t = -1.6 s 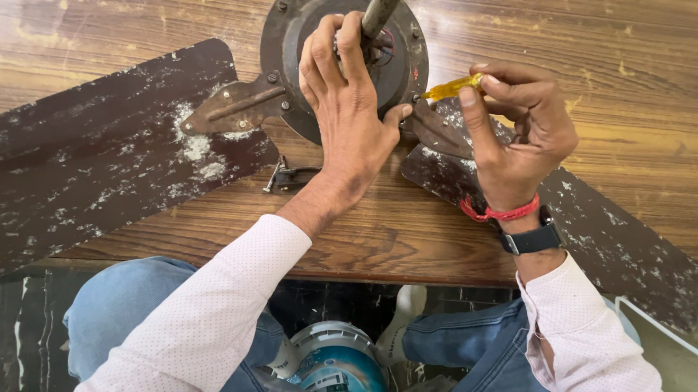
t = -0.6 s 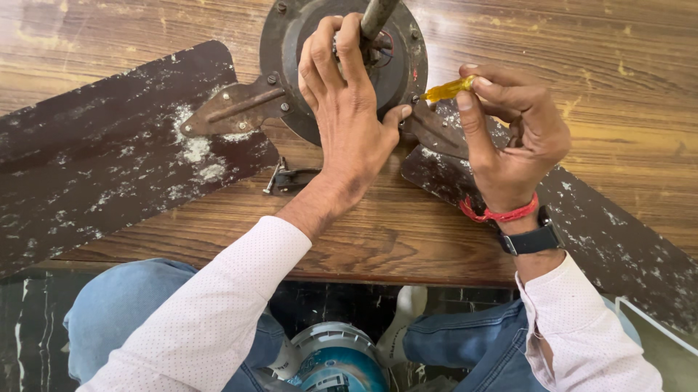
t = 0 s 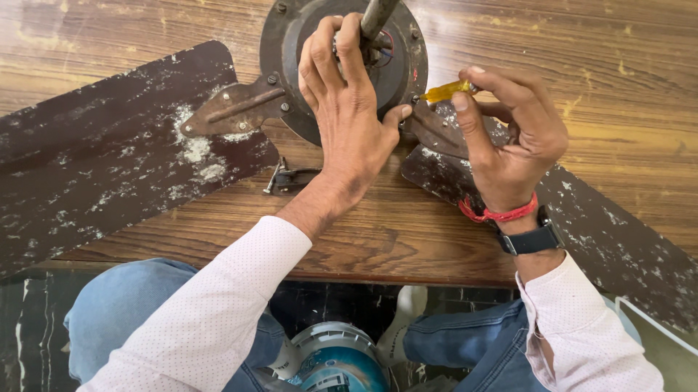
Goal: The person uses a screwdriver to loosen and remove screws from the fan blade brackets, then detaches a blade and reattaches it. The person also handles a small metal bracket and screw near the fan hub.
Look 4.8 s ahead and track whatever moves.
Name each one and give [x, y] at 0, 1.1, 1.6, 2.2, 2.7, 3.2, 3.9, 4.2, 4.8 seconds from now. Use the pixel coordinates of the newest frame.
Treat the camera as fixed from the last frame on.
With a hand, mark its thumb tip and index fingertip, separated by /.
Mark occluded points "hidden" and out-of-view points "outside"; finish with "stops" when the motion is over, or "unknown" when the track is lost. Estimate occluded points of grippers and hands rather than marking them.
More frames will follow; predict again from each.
right hand: [461, 93]/[471, 75] [461, 101]/[475, 90] [461, 96]/[478, 90] [462, 98]/[474, 89] [456, 96]/[471, 87] [452, 104]/[469, 92] [450, 111]/[471, 104] [454, 102]/[474, 94] [449, 103]/[474, 101]

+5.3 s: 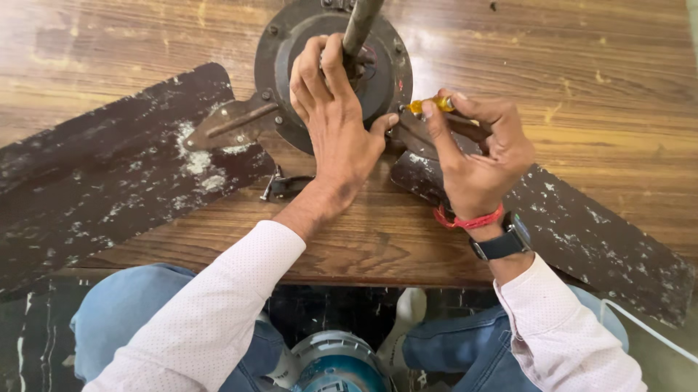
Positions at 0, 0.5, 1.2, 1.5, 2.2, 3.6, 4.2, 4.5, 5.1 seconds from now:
yellow screwdriver: [428, 106] [457, 128] hidden hidden [384, 269] stops
dark metal shackle bracket: [290, 186] [290, 186] [290, 186] [290, 186] [300, 204] [474, 159] outside outside outside
brown three-blade ceiling fan: [334, 83] [334, 83] [334, 83] [334, 83] [311, 135] [266, 152] [257, 159] [240, 158] [221, 156]
left hand: [394, 112]/[338, 35] [382, 122]/[322, 49] [349, 133]/[322, 62] [345, 139]/[322, 65] [350, 108]/[301, 23] outside outside outside outside
right hand: [431, 107]/[456, 103] [468, 112]/[492, 94] [379, 229]/[373, 212] [372, 229]/[370, 206] [308, 215]/[303, 182] [464, 176]/[491, 116] unknown

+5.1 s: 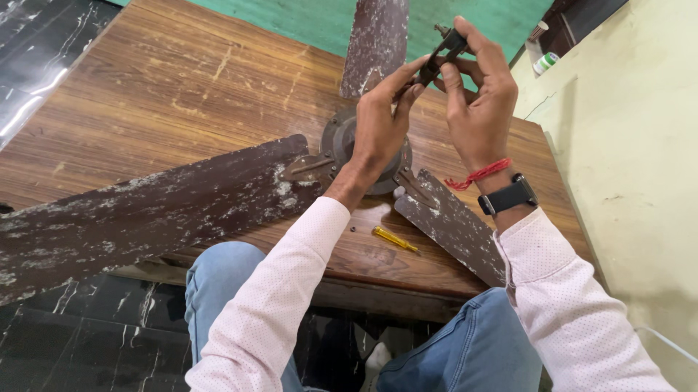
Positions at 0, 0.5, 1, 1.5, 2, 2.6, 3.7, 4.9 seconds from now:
dark metal shackle bracket: [445, 52] [445, 50] [454, 49] [462, 45] [463, 47] [461, 47] [459, 48] [466, 49]
long metal bolt: hidden hidden hidden hidden hidden [464, 88] [453, 74] hidden
brown three-blade ceiling fan: [366, 152] [367, 151] [373, 152] [384, 149] [386, 150] [391, 151] [387, 151] [394, 153]
left hand: [418, 87]/[423, 52] [425, 85]/[423, 52] [433, 83]/[432, 51] [438, 81]/[437, 50] [437, 82]/[438, 54] [435, 81]/[433, 53] [434, 83]/[434, 53] [430, 64]/[435, 58]
right hand: [444, 66]/[458, 23] [446, 62]/[460, 24] [443, 128]/[450, 109] [330, 227]/[341, 215] [327, 216]/[340, 213] [470, 105]/[472, 91] [459, 81]/[465, 67] [365, 235]/[367, 221]

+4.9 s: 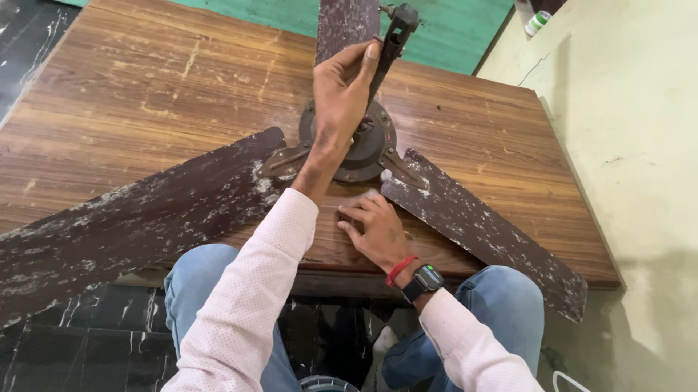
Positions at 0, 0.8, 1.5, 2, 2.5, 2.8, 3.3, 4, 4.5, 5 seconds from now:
dark metal shackle bracket: [399, 30] [394, 42] [394, 42] [395, 44] [393, 42] [393, 43] [391, 42] [392, 45] stops
long metal bolt: hidden [376, 52] [376, 52] [381, 56] [385, 57] [388, 60] [385, 59] [388, 62] stops
small metal nut: hidden [377, 126] [372, 93] [361, 49] [370, 46] [371, 49] [370, 48] [371, 50] stops
left hand: [375, 50]/[381, 44] [346, 73]/[349, 79] [364, 88]/[367, 82] [356, 57]/[351, 43] [366, 57]/[359, 40] [365, 57]/[361, 41] [366, 60]/[360, 38] [369, 62]/[363, 42] stops
right hand: [342, 224]/[342, 211] [377, 138]/[380, 129] [373, 100]/[377, 91] [397, 72]/[402, 58] [393, 67]/[398, 60] [394, 70]/[399, 63] stops

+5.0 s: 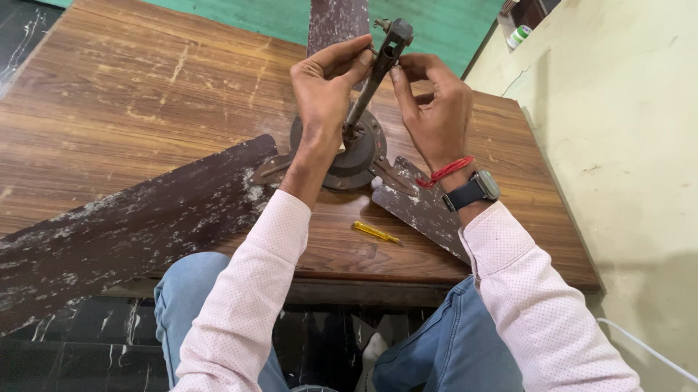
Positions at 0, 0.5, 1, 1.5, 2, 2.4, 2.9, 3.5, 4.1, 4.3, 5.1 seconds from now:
left hand: [368, 58]/[363, 38] [370, 56]/[368, 39] [380, 62]/[375, 36] [380, 62]/[376, 38] [379, 62]/[377, 39] [380, 63]/[378, 39] stops
right hand: [395, 69]/[397, 60] [396, 68]/[400, 61] [399, 73]/[407, 60] [405, 69]/[408, 62] [404, 69]/[408, 63] [404, 69]/[409, 63] [403, 70]/[410, 63] [404, 73]/[412, 62] [402, 74]/[409, 64] stops

